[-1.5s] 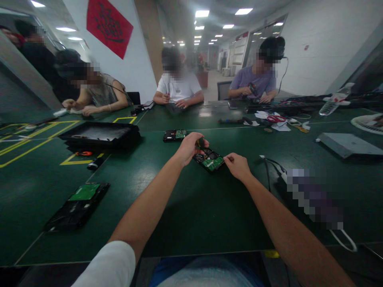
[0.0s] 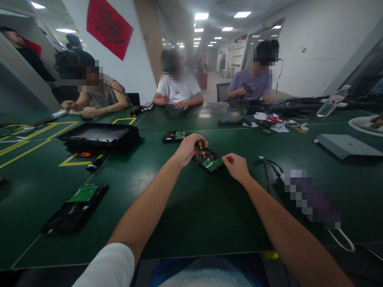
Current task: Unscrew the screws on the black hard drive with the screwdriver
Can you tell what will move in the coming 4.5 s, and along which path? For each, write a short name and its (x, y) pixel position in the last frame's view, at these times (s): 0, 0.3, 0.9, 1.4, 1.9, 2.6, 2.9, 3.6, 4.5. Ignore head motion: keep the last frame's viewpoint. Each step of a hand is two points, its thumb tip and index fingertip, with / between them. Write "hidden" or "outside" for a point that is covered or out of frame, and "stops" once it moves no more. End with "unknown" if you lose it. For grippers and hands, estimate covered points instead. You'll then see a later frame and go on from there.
right hand: (224, 158)/(223, 160) (229, 154)/(228, 153) (225, 158)/(221, 156) (221, 160)/(218, 158) (221, 160)/(218, 158) (221, 160)/(218, 158) (221, 159)/(219, 158) (210, 170)/(215, 156) (207, 175)/(214, 159)

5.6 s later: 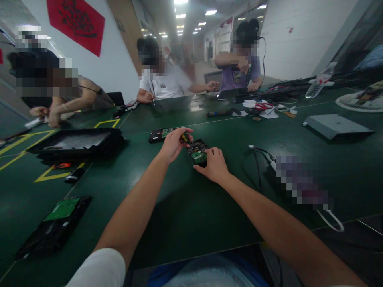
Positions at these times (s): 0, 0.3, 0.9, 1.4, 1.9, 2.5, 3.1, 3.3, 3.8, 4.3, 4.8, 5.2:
left hand: (185, 128)/(191, 132) (194, 125)/(194, 129) (191, 125)/(192, 129) stops
right hand: (195, 165)/(204, 152) (196, 165)/(205, 150) (212, 151)/(214, 152) (213, 152)/(214, 154) (208, 155)/(213, 152) (206, 160)/(212, 152) (211, 153)/(213, 152) (212, 153)/(212, 152) (213, 152)/(213, 152) (215, 152)/(216, 153) (217, 151)/(217, 155) (219, 150)/(217, 155)

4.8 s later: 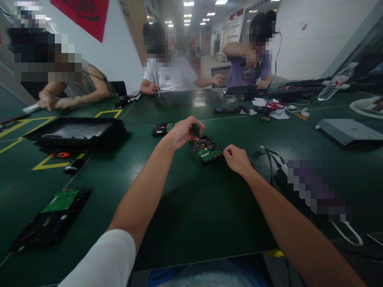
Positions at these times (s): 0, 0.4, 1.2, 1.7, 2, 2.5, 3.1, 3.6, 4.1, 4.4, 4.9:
right hand: (225, 150)/(225, 154) (228, 149)/(225, 154) (224, 153)/(224, 154) (220, 156)/(223, 153) (224, 156)/(223, 153) (223, 157)/(224, 151) (213, 160)/(220, 147) stops

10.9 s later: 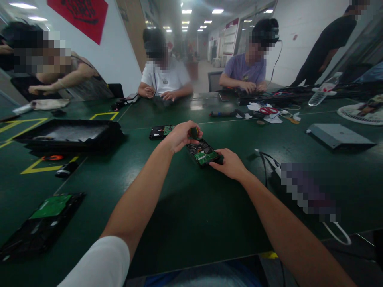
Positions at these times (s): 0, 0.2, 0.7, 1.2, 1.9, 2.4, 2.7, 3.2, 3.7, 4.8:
right hand: (211, 163)/(214, 153) (211, 163)/(214, 153) (211, 163)/(214, 153) (211, 163)/(214, 153) (211, 163)/(214, 153) (211, 163)/(214, 153) (211, 163)/(214, 153) (212, 163)/(214, 153) (212, 163)/(214, 153) (188, 139)/(186, 126)

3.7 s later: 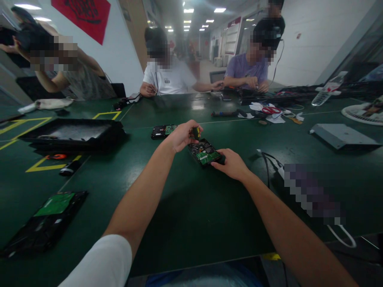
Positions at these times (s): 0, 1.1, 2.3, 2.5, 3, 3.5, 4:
right hand: (213, 163)/(215, 153) (189, 139)/(187, 126) (220, 153)/(219, 153) (220, 153)/(216, 152) stops

